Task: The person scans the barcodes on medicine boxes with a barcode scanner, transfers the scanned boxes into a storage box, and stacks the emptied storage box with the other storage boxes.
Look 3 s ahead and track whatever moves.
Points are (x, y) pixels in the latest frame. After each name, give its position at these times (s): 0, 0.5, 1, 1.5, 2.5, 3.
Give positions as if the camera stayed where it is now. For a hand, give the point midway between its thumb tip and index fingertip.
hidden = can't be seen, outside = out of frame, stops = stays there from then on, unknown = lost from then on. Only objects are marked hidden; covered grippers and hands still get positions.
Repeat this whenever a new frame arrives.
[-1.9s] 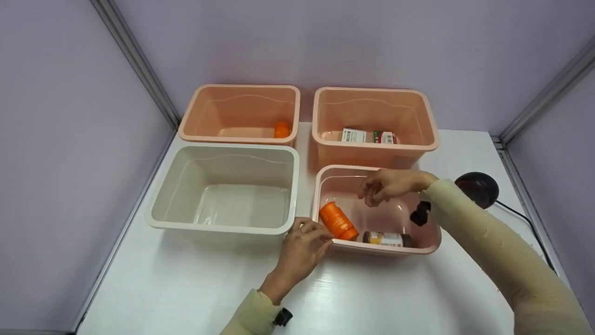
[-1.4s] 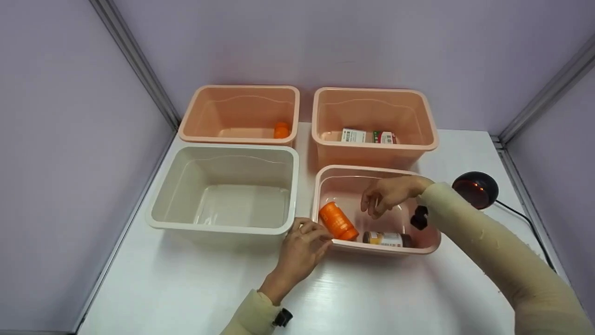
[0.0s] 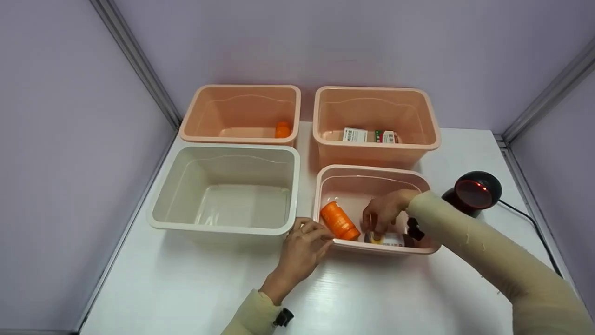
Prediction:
brown medicine bottle with grey cap and orange-white label: (389, 240) (389, 240) (387, 239) (382, 233) (376, 204) (379, 195)
right hand: (371, 233) (373, 239) (374, 238) (369, 228) (371, 194) (374, 187)

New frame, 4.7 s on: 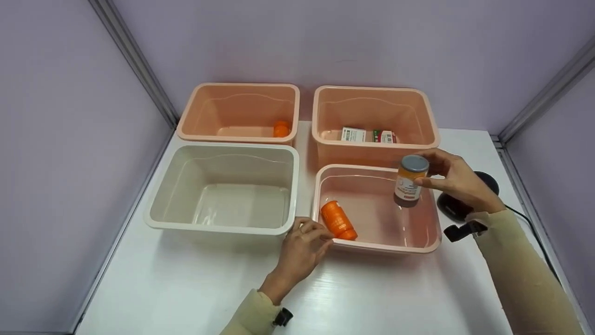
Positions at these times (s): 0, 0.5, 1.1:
brown medicine bottle with grey cap and orange-white label: (410, 181) (428, 181) (453, 182)
right hand: (412, 169) (433, 167) (458, 170)

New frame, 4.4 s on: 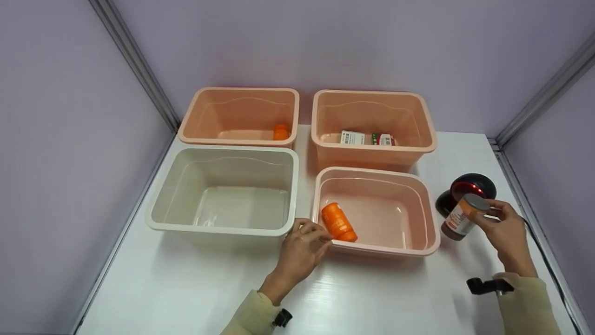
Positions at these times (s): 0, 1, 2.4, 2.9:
brown medicine bottle with grey cap and orange-white label: (464, 217) (464, 198) (398, 172) (381, 170)
right hand: (473, 205) (471, 188) (403, 160) (386, 158)

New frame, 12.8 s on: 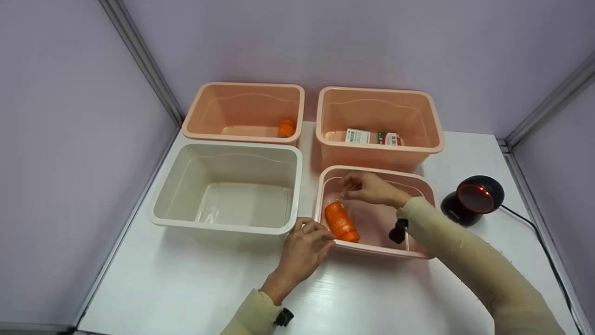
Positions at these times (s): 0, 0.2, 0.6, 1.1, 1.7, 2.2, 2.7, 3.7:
orange medicine bottle: (341, 222) (341, 222) (341, 222) (341, 222) (341, 223) (342, 221) (340, 216) (351, 195)
right hand: (341, 191) (342, 194) (343, 200) (339, 206) (337, 214) (337, 213) (336, 205) (350, 182)

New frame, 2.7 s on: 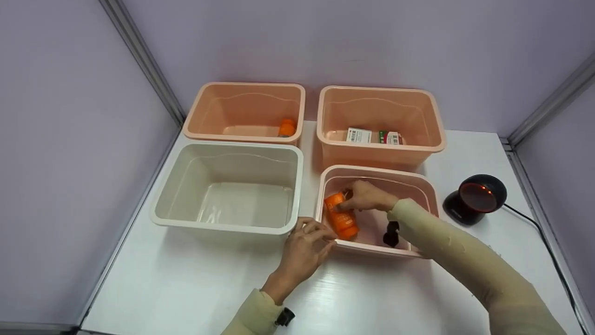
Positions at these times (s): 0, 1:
orange medicine bottle: (341, 216) (352, 195)
right hand: (337, 205) (351, 182)

